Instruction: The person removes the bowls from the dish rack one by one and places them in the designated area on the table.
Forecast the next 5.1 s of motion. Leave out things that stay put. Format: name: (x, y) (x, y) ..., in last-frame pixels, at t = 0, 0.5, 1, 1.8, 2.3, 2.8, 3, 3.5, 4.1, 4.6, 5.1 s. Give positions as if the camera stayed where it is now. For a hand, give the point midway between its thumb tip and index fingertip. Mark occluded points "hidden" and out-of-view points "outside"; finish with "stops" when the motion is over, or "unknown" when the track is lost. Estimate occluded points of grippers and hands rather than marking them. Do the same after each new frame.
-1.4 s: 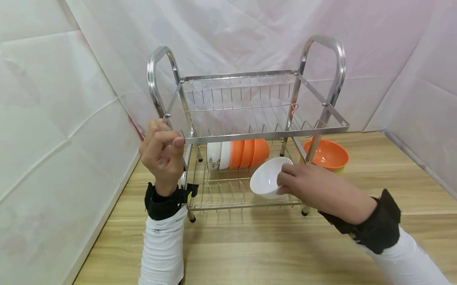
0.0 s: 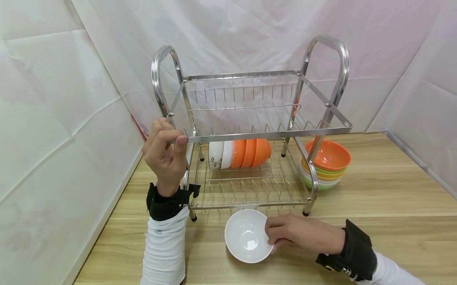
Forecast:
orange bowl: (262, 152) (262, 152) (262, 152) (259, 155) (259, 155) (260, 154) (261, 154) (267, 157) (270, 160) (268, 163) (260, 175)
right hand: (272, 253) (272, 254) (267, 230) (258, 160) (256, 145) unknown

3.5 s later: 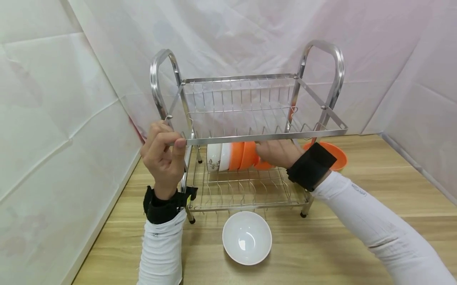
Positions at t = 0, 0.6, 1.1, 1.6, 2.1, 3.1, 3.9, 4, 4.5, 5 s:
orange bowl: (264, 158) (268, 161) (265, 164) (258, 176) (251, 204) (249, 236) stops
right hand: (271, 140) (278, 158) (278, 168) (272, 192) (268, 224) (273, 256) (267, 250) (264, 239) (253, 182) (246, 155)

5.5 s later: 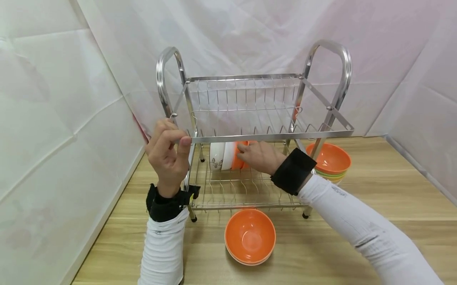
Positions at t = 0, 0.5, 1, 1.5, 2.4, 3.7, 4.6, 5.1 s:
orange bowl: (249, 155) (250, 155) (255, 156) (260, 157) (259, 178) (250, 236) (250, 241) (250, 241)
right hand: (248, 154) (249, 150) (256, 148) (269, 149) (272, 196) (271, 254) (255, 223) (240, 170)

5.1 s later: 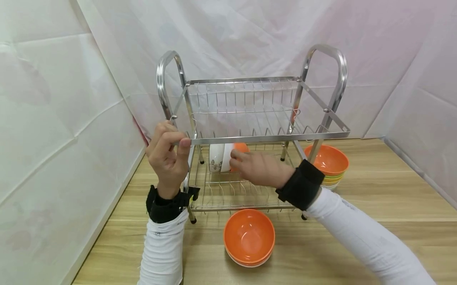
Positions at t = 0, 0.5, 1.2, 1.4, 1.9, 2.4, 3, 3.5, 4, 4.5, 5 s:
orange bowl: (241, 153) (239, 156) (239, 156) (242, 157) (250, 161) (254, 170) (243, 215) (245, 225) (245, 231) stops
right hand: (239, 172) (237, 160) (241, 158) (244, 158) (259, 158) (265, 185) (263, 238) (265, 249) (268, 255) (264, 260) (243, 201)

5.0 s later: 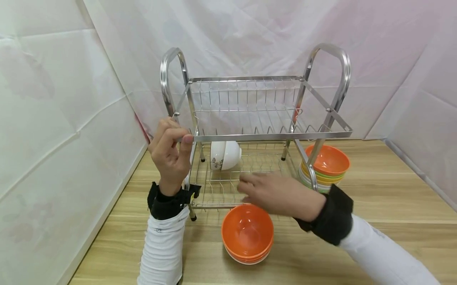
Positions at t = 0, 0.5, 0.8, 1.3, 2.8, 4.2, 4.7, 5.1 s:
white bowl: (231, 155) (229, 156) (228, 156) (230, 155) (257, 162) (244, 225) stops
right hand: (243, 199) (226, 162) (225, 162) (225, 159) (263, 179) (263, 252) (263, 254) (256, 222)

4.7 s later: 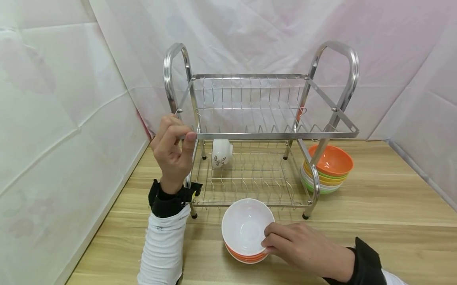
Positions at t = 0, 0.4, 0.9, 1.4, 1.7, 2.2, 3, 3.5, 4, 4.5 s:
white floral-patterned bowl: (222, 154) (222, 154) (222, 154) (222, 154) (218, 153) (218, 153) (223, 145) (227, 147) (235, 156) hidden
right hand: (265, 254) (259, 222) (234, 175) (215, 162) (211, 158) (213, 157) (219, 155) (229, 158) (246, 167) unknown

